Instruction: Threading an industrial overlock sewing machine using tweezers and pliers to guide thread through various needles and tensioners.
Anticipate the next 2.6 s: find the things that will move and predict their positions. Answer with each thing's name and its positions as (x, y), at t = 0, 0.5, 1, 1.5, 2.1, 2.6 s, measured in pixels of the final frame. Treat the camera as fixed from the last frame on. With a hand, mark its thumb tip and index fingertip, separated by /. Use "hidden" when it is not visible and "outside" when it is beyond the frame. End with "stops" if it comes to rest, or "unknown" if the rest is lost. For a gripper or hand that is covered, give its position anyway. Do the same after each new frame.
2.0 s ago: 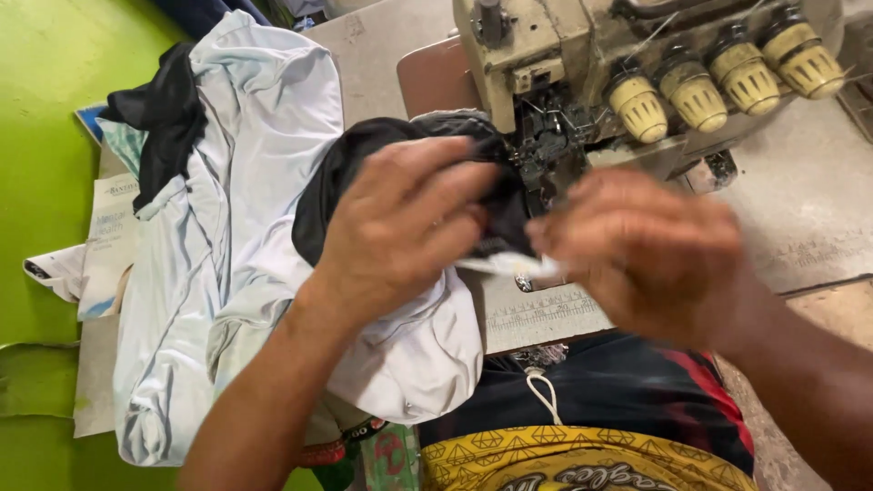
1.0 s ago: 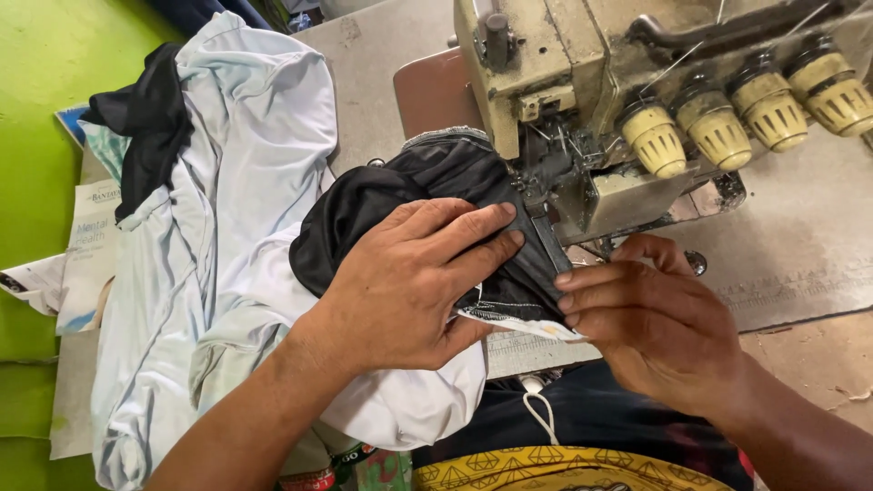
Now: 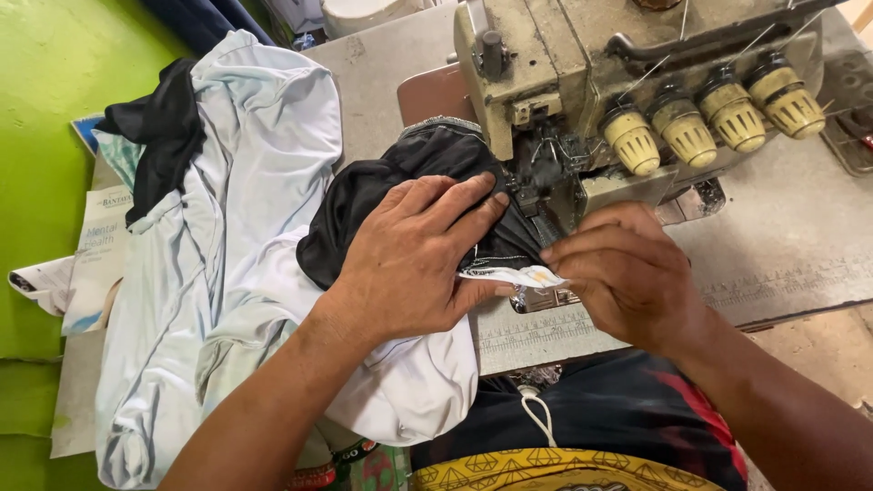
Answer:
black and white garment: (389, 252) (382, 271) (379, 264) (379, 264) (379, 264) (371, 286)
white sewing thread: hidden hidden hidden (530, 213) (558, 251) (533, 202)
left hand: (517, 290)/(502, 196) (531, 174)/(508, 184) (516, 163)/(515, 180) (487, 306)/(486, 324) (566, 428)/(539, 453) (503, 259)/(498, 223)
right hand: (550, 267)/(556, 271) (573, 301)/(577, 264) (605, 291)/(599, 285) (604, 286)/(600, 272) (648, 287)/(651, 270) (844, 72)/(818, 57)

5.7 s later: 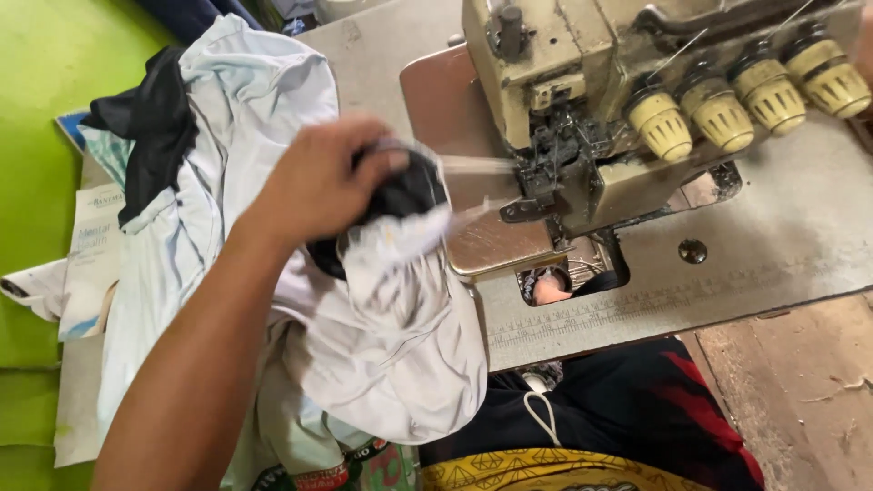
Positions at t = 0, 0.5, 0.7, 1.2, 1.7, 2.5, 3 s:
black and white garment: (386, 259) (435, 289) (425, 295) (416, 321) (399, 305) (414, 319) (414, 319)
red and blue thread snips: hidden hidden hidden (680, 230) (567, 230) (648, 250) (631, 248)
left hand: (402, 156)/(387, 158) (446, 236)/(451, 232) (457, 252)/(460, 241) (469, 239)/(477, 234) (409, 255)/(428, 244) (542, 171)/(550, 170) (590, 183)/(587, 195)

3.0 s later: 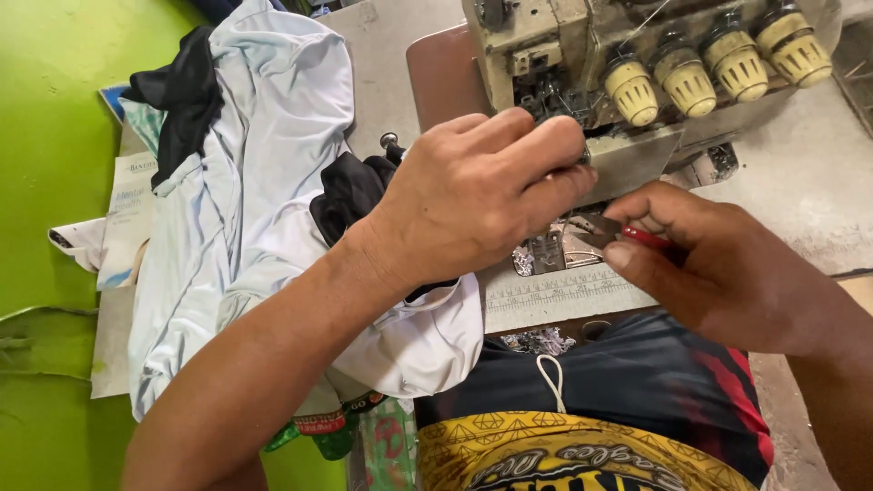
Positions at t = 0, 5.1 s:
left hand: (580, 159)/(577, 171) outside
right hand: (618, 254)/(606, 228) outside

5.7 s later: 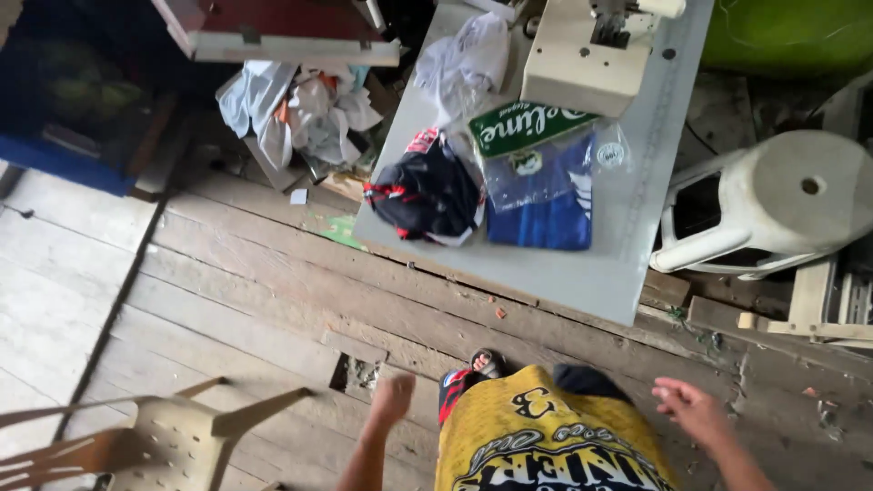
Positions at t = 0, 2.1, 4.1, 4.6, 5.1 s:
right hand: (666, 394)/(658, 386) outside unknown

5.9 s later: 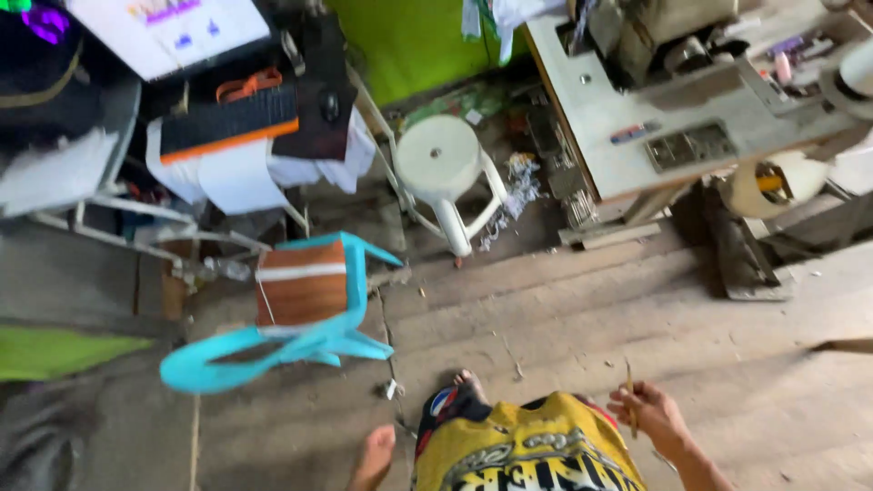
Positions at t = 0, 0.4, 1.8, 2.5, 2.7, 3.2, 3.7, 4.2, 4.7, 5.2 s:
metal tweezers: (632, 400) (586, 225) hidden hidden (519, 23) (546, 57) (538, 65) (546, 46) outside outside
left hand: (398, 429)/(401, 433) (420, 211)/(423, 213) outside outside outside/(518, 2) outside outside outside outside outside
right hand: (624, 387)/(620, 387) (578, 225)/(569, 236) (543, 10)/(547, 3) (507, 16)/(519, 10) (505, 20)/(517, 18) (530, 61)/(534, 55) (529, 65)/(536, 66) (535, 44)/(545, 48) (548, 3)/outside outside

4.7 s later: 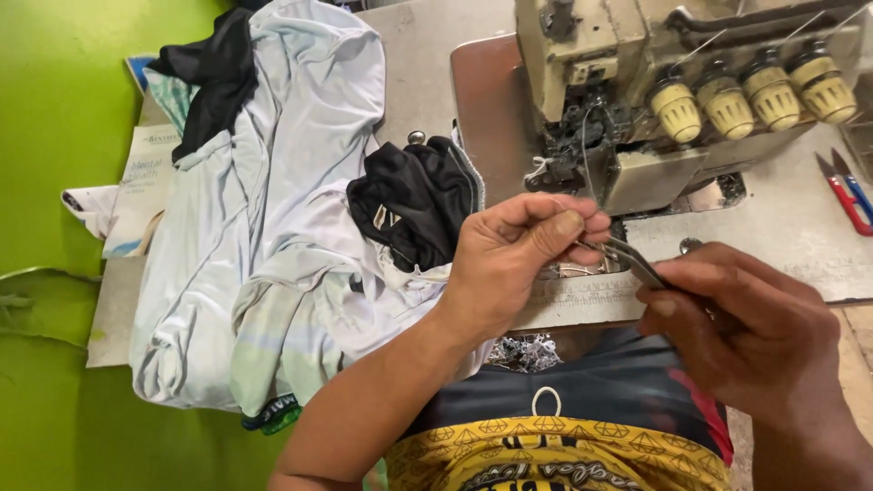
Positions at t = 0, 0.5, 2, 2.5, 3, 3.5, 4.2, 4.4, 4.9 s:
metal tweezers: (644, 269) (646, 260) (720, 223) (741, 195) (710, 175) (697, 165) (683, 161) (682, 159) (676, 156)
white sewing thread: (587, 164) (593, 168) (620, 142) (640, 108) (626, 97) (601, 97) (591, 98) (588, 97) (583, 95)
left hand: (576, 225)/(590, 207) (598, 236)/(607, 222) (517, 186)/(522, 121) (557, 163)/(589, 94) (548, 172)/(534, 157) (519, 172)/(517, 178) stops
right hand: (657, 297)/(656, 274) (664, 282)/(654, 252) (675, 196)/(716, 205) (716, 151)/(722, 177) (674, 151)/(691, 155) (665, 136)/(674, 146) (665, 138)/(655, 139) (663, 138)/(655, 136) (654, 133)/(648, 133)

